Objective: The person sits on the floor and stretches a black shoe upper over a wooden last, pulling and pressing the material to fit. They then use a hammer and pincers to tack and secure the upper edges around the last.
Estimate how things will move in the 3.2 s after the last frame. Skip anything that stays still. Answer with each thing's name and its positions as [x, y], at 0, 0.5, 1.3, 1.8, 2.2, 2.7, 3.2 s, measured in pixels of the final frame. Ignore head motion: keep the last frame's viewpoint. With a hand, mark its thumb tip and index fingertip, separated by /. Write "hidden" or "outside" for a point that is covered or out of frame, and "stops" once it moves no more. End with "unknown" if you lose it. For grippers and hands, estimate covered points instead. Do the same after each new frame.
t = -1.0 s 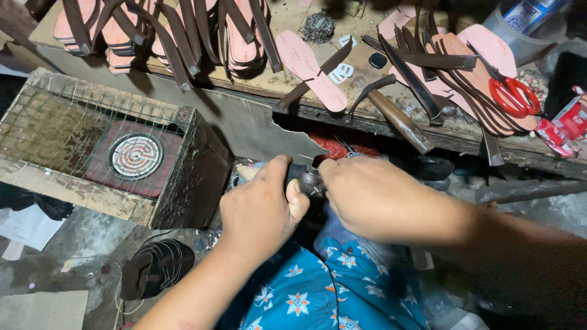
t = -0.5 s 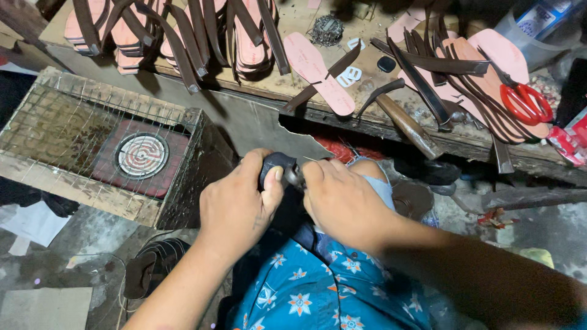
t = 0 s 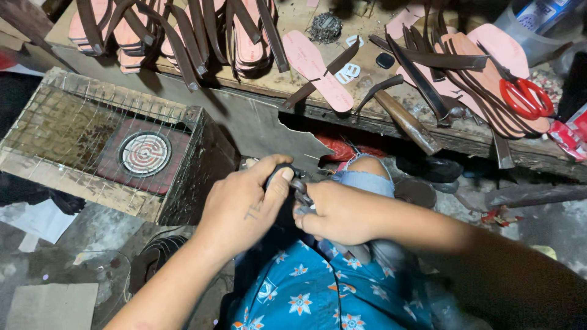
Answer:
wooden last with black shoe upper: [279, 176] [286, 175] [272, 181] [271, 182] [275, 186] [269, 194] [278, 195]
metal pincers: [302, 193] [308, 184] [290, 203] [296, 195] [298, 196] [290, 218] [304, 214]
left hand: [288, 175]/[286, 161] [289, 185]/[276, 166] [267, 190]/[268, 165] [275, 186]/[268, 170] [280, 193]/[272, 172] [270, 198]/[271, 179] [284, 206]/[274, 182]
right hand: [301, 226]/[307, 216] [328, 197]/[325, 182] [300, 231]/[302, 213] [307, 214]/[303, 193] [307, 210]/[311, 194] [295, 238]/[297, 224] [307, 235]/[300, 211]

